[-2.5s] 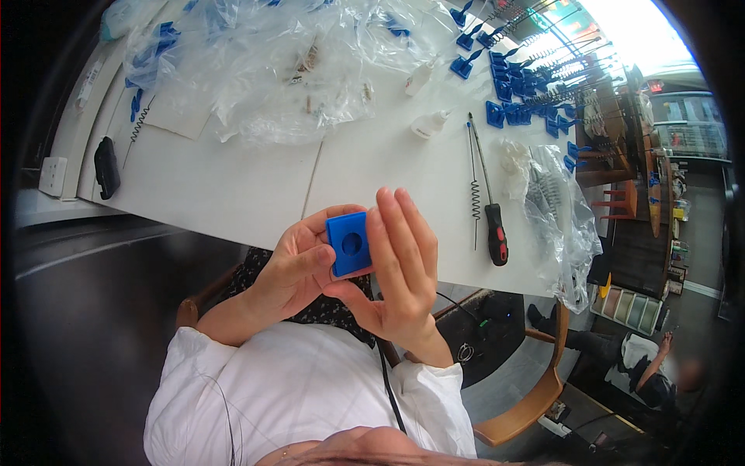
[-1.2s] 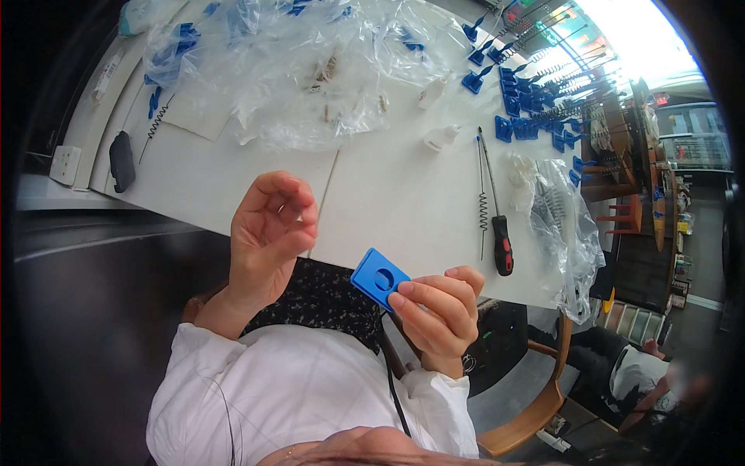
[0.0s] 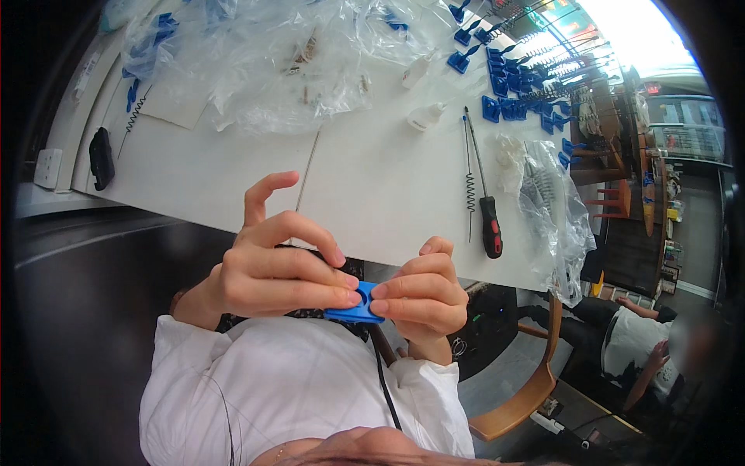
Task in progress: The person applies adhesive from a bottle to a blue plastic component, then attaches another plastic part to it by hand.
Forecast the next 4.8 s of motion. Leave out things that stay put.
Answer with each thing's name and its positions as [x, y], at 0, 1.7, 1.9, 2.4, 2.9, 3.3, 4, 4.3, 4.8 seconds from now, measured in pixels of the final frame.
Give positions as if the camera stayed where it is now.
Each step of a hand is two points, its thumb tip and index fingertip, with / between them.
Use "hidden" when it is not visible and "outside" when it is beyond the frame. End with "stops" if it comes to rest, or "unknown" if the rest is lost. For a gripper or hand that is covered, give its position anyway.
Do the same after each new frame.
blue rectangular plastic base with round recess: [356, 303] [342, 349] [343, 350] [340, 349] [347, 326] [348, 321] [342, 295] [353, 309] [352, 302]
left hand: [340, 302]/[353, 298] [306, 365]/[334, 357] [310, 362]/[334, 357] [305, 361]/[327, 350] [323, 324]/[331, 326] [330, 320]/[338, 313] [325, 309]/[332, 297] [342, 323]/[348, 290] [337, 311]/[343, 299]
right hand: [370, 311]/[375, 301] [361, 339]/[355, 366] [366, 340]/[359, 361] [362, 346]/[356, 356] [352, 324]/[355, 316] [352, 330]/[357, 314] [343, 310]/[352, 293] [344, 327]/[361, 295] [343, 323]/[359, 297]

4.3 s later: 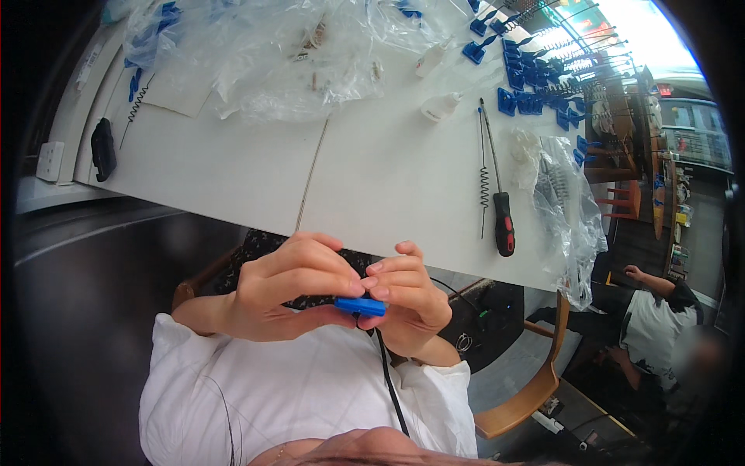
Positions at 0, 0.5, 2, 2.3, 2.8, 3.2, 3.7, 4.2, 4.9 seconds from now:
blue rectangular plastic base with round recess: [361, 306] [359, 298] [371, 297] [363, 287] [364, 277] [366, 273] [344, 265] [340, 267] [345, 282]
left hand: [349, 321]/[356, 287] [343, 307]/[350, 295] [348, 313]/[365, 286] [351, 333]/[349, 281] [348, 308]/[367, 287] [351, 309]/[367, 278] [309, 290]/[337, 224] [346, 283]/[352, 245] [357, 294]/[350, 259]
right hand: [350, 324]/[369, 292] [349, 319]/[367, 294] [362, 317]/[356, 255] [374, 302]/[355, 242] [370, 300]/[358, 239] [374, 290]/[359, 233] [361, 293]/[365, 235] [351, 296]/[365, 258] [360, 288]/[376, 278]

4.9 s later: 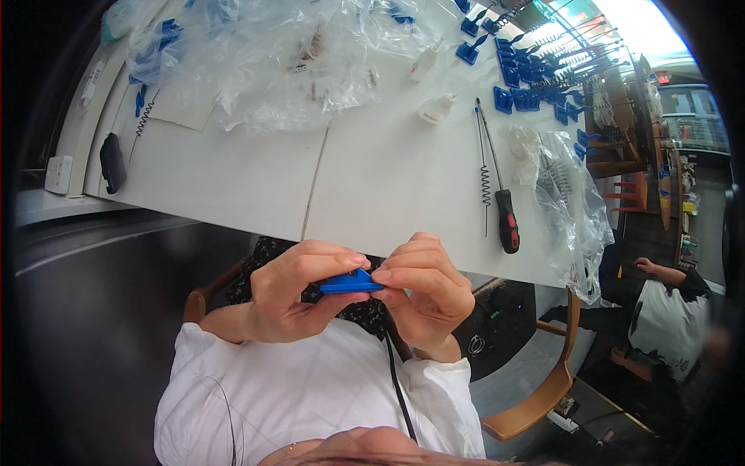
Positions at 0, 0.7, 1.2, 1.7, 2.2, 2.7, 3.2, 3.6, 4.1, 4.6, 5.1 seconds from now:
blue rectangular plastic base with round recess: [352, 283] [369, 279] [366, 272] [350, 260] [348, 268] [351, 272] [348, 262] [343, 256] [338, 247] [345, 255] [347, 256]
left hand: [364, 295]/[355, 260] [363, 293]/[341, 274] [358, 285]/[342, 269] [343, 272]/[357, 244] [334, 273]/[346, 245] [336, 272]/[352, 252] [335, 264]/[350, 244] [332, 261]/[346, 239] [324, 253]/[339, 223] [333, 261]/[347, 236] [336, 263]/[353, 243]
right hand: [366, 289]/[381, 278] [379, 287]/[395, 275] [379, 278]/[394, 265] [372, 262]/[372, 244] [364, 279]/[371, 257] [366, 280]/[374, 266] [366, 268]/[377, 254] stops

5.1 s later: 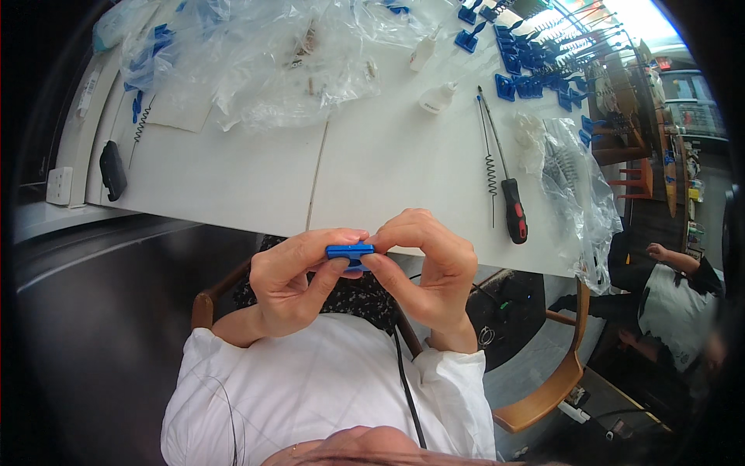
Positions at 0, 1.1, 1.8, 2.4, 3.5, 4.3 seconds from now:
left hand: [339, 260]/[356, 238] [344, 252]/[355, 231] [328, 247]/[337, 228] [313, 276]/[360, 219] [332, 299]/[333, 206] [339, 305]/[339, 223]
right hand: [371, 258]/[378, 245] [376, 256]/[386, 239] [370, 261]/[379, 246] [368, 265]/[363, 242] [347, 278]/[367, 229] [348, 276]/[361, 235]

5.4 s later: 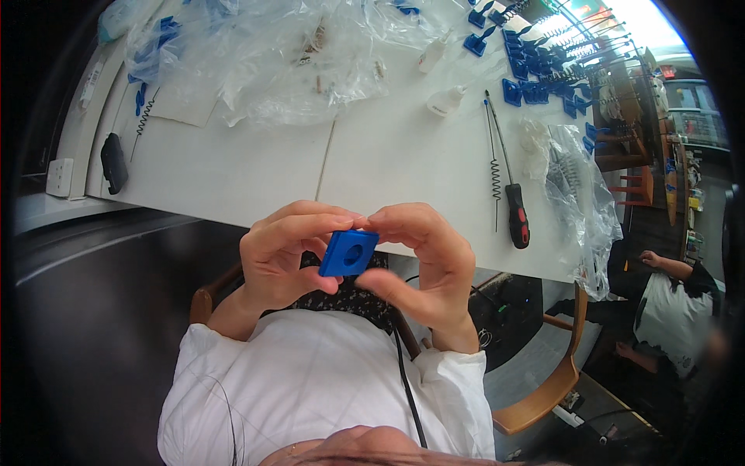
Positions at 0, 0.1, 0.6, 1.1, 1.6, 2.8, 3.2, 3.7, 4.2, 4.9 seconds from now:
blue rectangular plastic base with round recess: [350, 253] [356, 247] [357, 242] [356, 234] [362, 234] [359, 246] [367, 246] [362, 254] [353, 255] [384, 247]
left hand: [340, 294]/[344, 221] [338, 283]/[344, 219] [337, 246]/[342, 228] [341, 233]/[345, 213] [346, 223]/[350, 202] [338, 239]/[344, 223] [340, 232]/[353, 206] [370, 285]/[363, 222] [350, 277]/[351, 230] [364, 306]/[354, 248]
right hand: [360, 268]/[375, 228] [368, 260]/[380, 224] [376, 253]/[381, 234] [374, 245]/[380, 221] [378, 242]/[379, 217] [380, 255]/[378, 221] [376, 270]/[386, 230] [370, 268]/[372, 225] [363, 267]/[363, 228] [388, 263]/[383, 200]

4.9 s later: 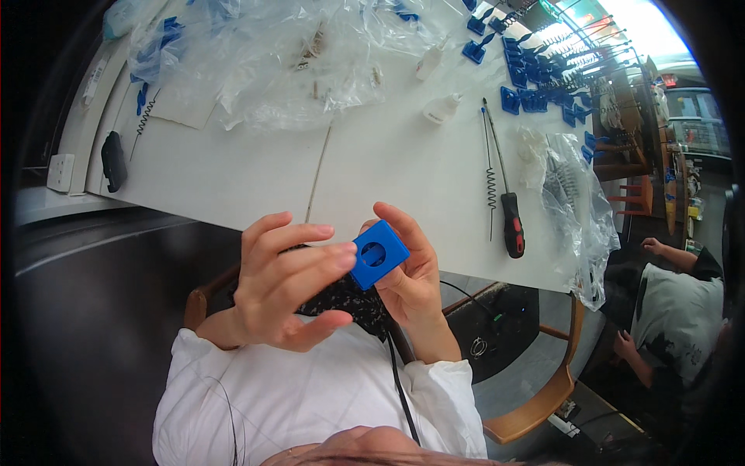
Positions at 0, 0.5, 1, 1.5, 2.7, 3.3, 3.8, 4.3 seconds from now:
blue rectangular plastic base with round recess: [376, 254] [415, 207] [427, 195] [427, 195] [408, 202] [389, 214] [388, 225] [349, 196]
left hand: [354, 313]/[345, 255] [293, 322]/[237, 248] [285, 256]/[268, 237] [386, 335]/[408, 275] [390, 228]/[383, 171] [402, 250]/[400, 173] [402, 259]/[391, 187] [352, 218]/[360, 175]
right hand: [379, 270]/[377, 207] [413, 227]/[422, 193] [424, 207]/[443, 168] [471, 259]/[412, 198] [407, 226]/[420, 189] [417, 224]/[383, 193] [421, 228]/[379, 211] [414, 224]/[418, 193]

